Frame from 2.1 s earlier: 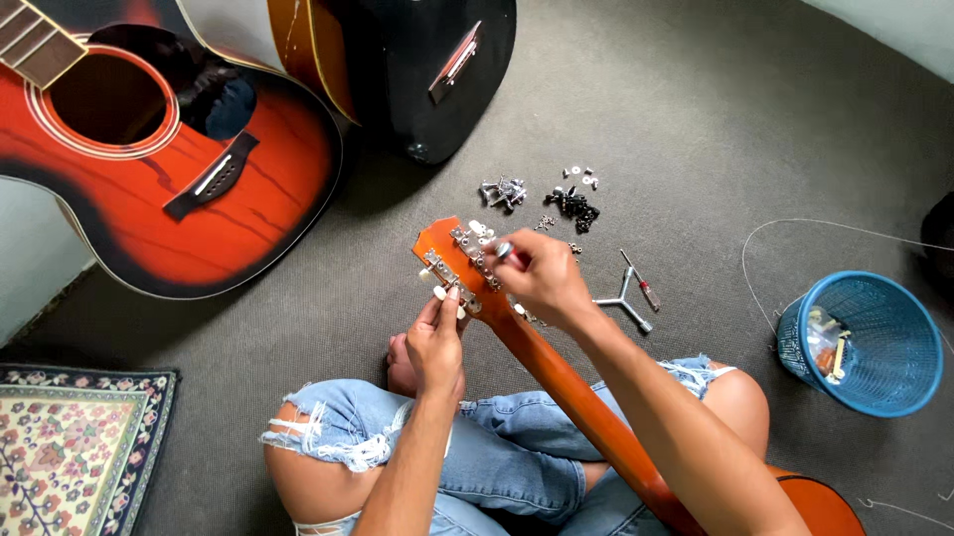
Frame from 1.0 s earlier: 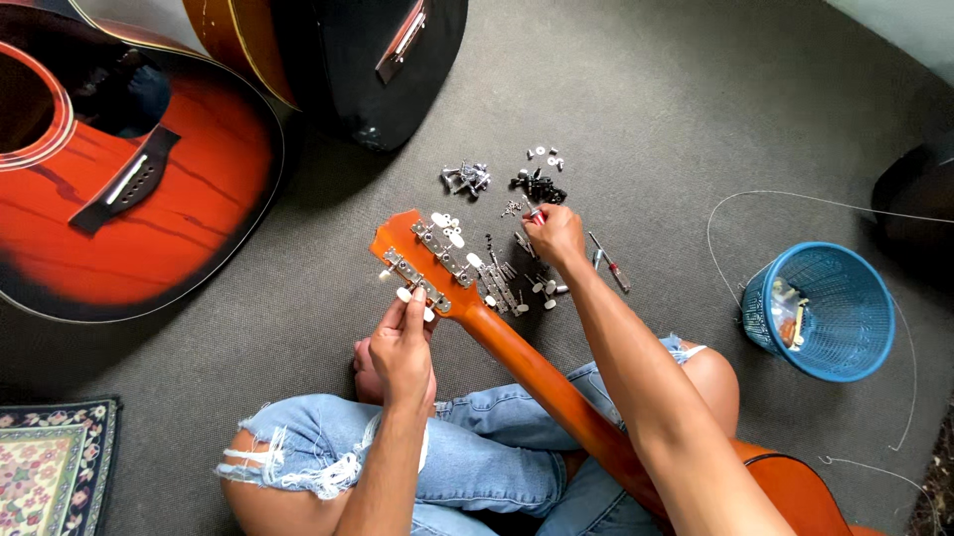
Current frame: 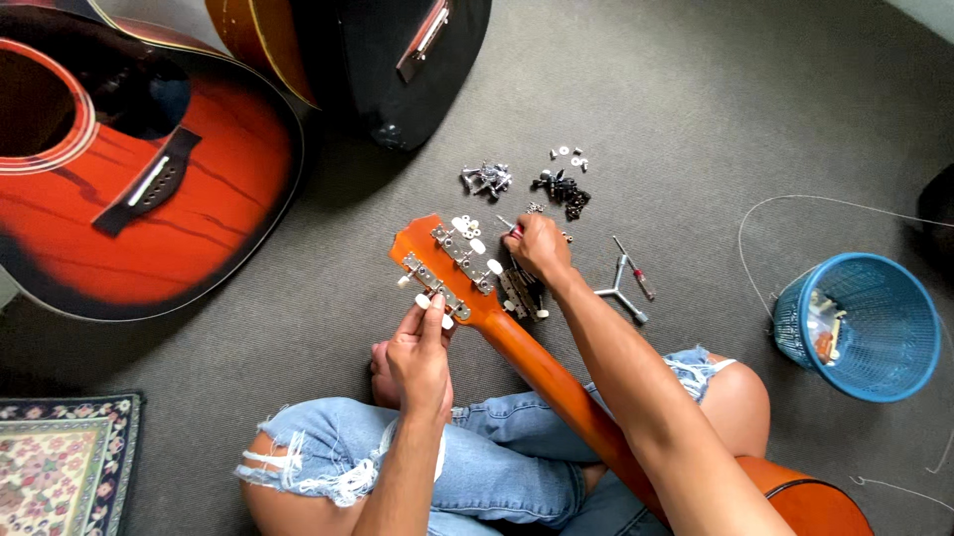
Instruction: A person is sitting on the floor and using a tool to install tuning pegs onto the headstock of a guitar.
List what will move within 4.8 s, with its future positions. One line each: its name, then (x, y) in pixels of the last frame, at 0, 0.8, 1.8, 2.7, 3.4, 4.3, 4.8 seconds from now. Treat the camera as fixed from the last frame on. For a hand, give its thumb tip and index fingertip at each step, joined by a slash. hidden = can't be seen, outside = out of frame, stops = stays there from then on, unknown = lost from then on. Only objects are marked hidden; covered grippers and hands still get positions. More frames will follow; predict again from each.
stars-and-stripes screwdriver: (514, 232) (512, 235) (557, 239) (462, 298) (461, 306) (475, 296) (497, 271)
right hand: (506, 244)/(516, 247) (517, 240)/(514, 240) (526, 239)/(526, 222) (454, 303)/(444, 284) (451, 310)/(442, 295) (460, 303)/(453, 291) (487, 305)/(488, 258)

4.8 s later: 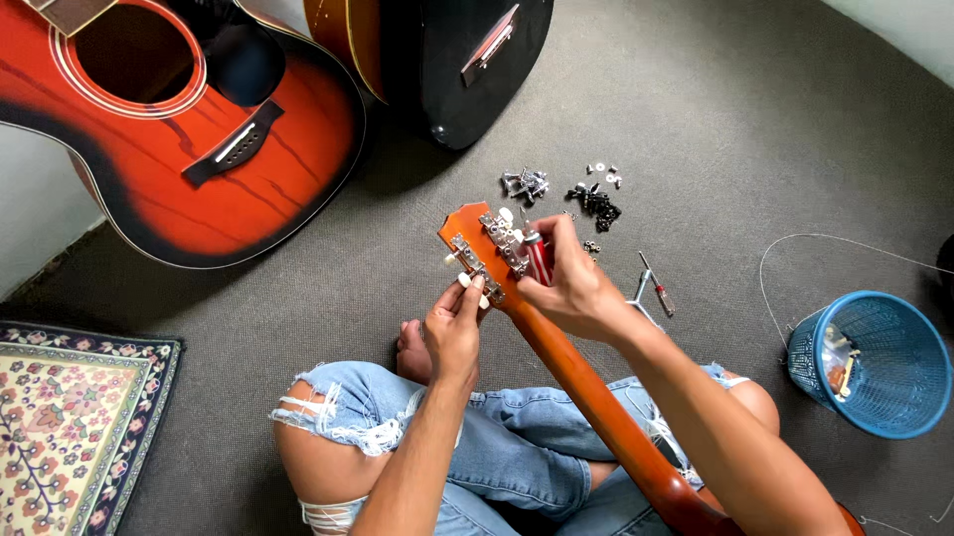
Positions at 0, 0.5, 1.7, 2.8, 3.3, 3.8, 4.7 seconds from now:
stars-and-stripes screwdriver: (537, 255) (544, 263) (529, 264) (497, 278) (504, 265) (495, 265) (486, 273)
right hand: (524, 284)/(529, 242) (533, 283)/(533, 233) (502, 261)/(520, 249) (490, 294)/(488, 272) (485, 277)/(488, 252) (495, 284)/(500, 254) (493, 296)/(498, 266)

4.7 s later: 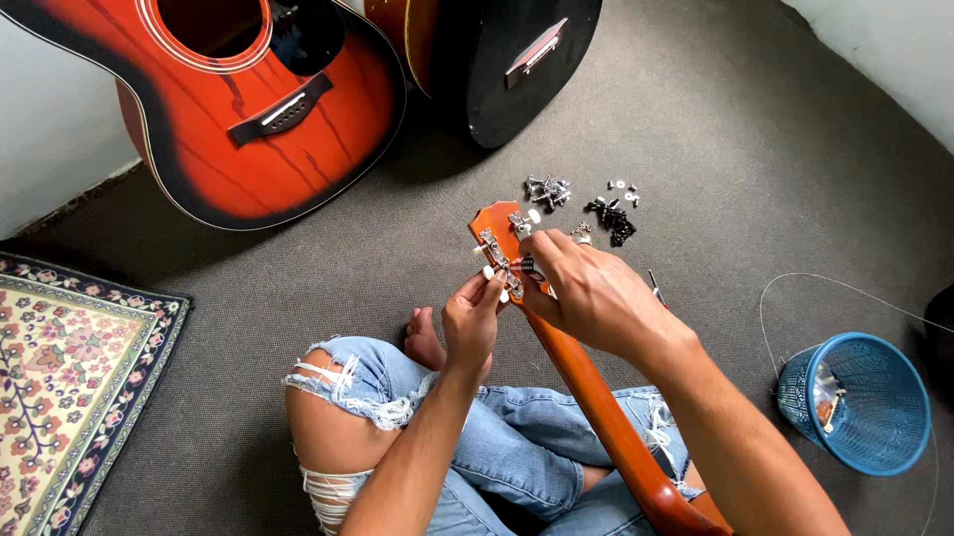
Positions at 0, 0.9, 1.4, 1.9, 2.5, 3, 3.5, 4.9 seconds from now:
right hand: (527, 287)/(535, 259) (533, 280)/(544, 250) (518, 271)/(540, 257) stops

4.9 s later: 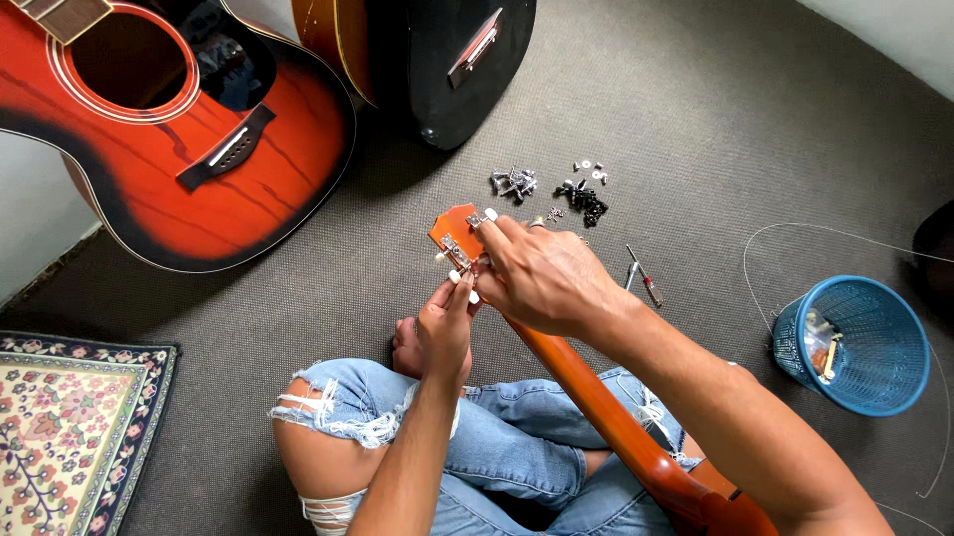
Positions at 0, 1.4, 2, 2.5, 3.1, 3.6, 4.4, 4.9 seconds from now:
right hand: (479, 274)/(493, 255) (483, 258)/(501, 254) (483, 251)/(504, 250) (476, 257)/(496, 252) stops

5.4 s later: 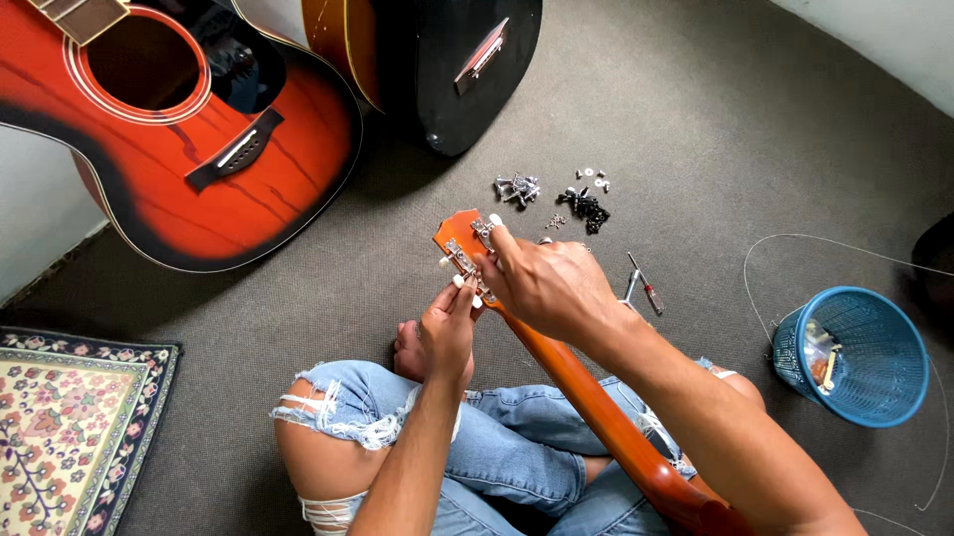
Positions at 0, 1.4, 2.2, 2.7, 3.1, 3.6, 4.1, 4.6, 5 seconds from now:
orange acoustic guitar: (599, 408) (601, 411) (612, 421) (615, 425) (617, 426) (615, 424) (614, 423) (605, 413) (596, 408)
stars-and-stripes screwdriver: (486, 261) (547, 276) (532, 326) (534, 329) (534, 331) (534, 329) (533, 327) (534, 280) (520, 275)
right hand: (487, 266)/(501, 256) (558, 307)/(549, 267) (535, 350)/(531, 329) (536, 351)/(531, 333) (534, 353)/(530, 334) (535, 353)/(530, 335) (535, 344)/(530, 325) (529, 291)/(532, 268) (515, 288)/(518, 266)

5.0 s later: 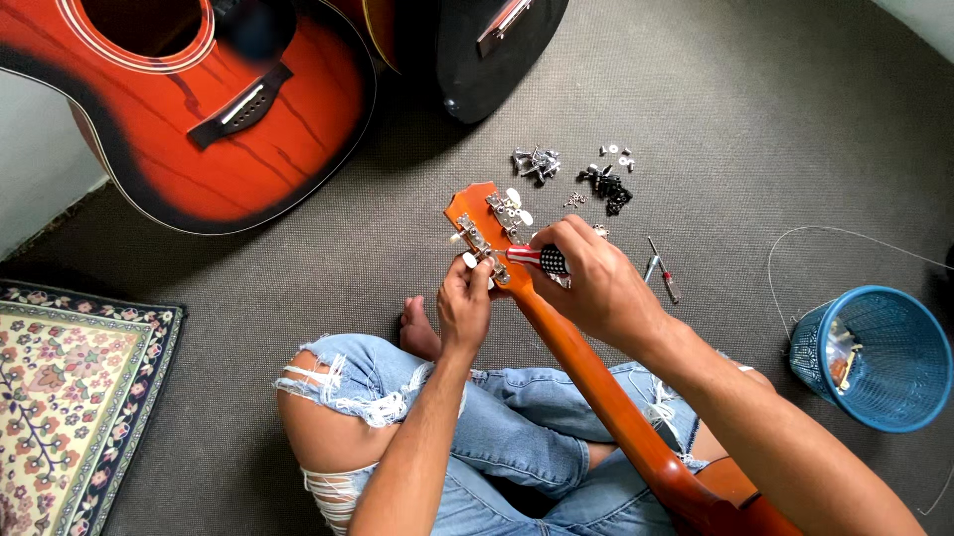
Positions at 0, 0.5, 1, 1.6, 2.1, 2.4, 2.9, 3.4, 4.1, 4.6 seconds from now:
stars-and-stripes screwdriver: (535, 258) (526, 258) (518, 252) (505, 256) (496, 260) (493, 260) (496, 256) (492, 260) (506, 258) (502, 266)
left hand: (489, 255)/(495, 268) (486, 258)/(493, 271) (485, 263)/(490, 275) (482, 263)/(488, 275) stops
right hand: (529, 270)/(534, 248) (524, 275)/(523, 251) (515, 272)/(512, 240) (520, 269)/(514, 252) (505, 271)/(502, 256) (493, 266)/(503, 254) (501, 269)/(501, 244) (486, 281)/(493, 255) (498, 275)/(514, 243) (492, 286)/(504, 261)

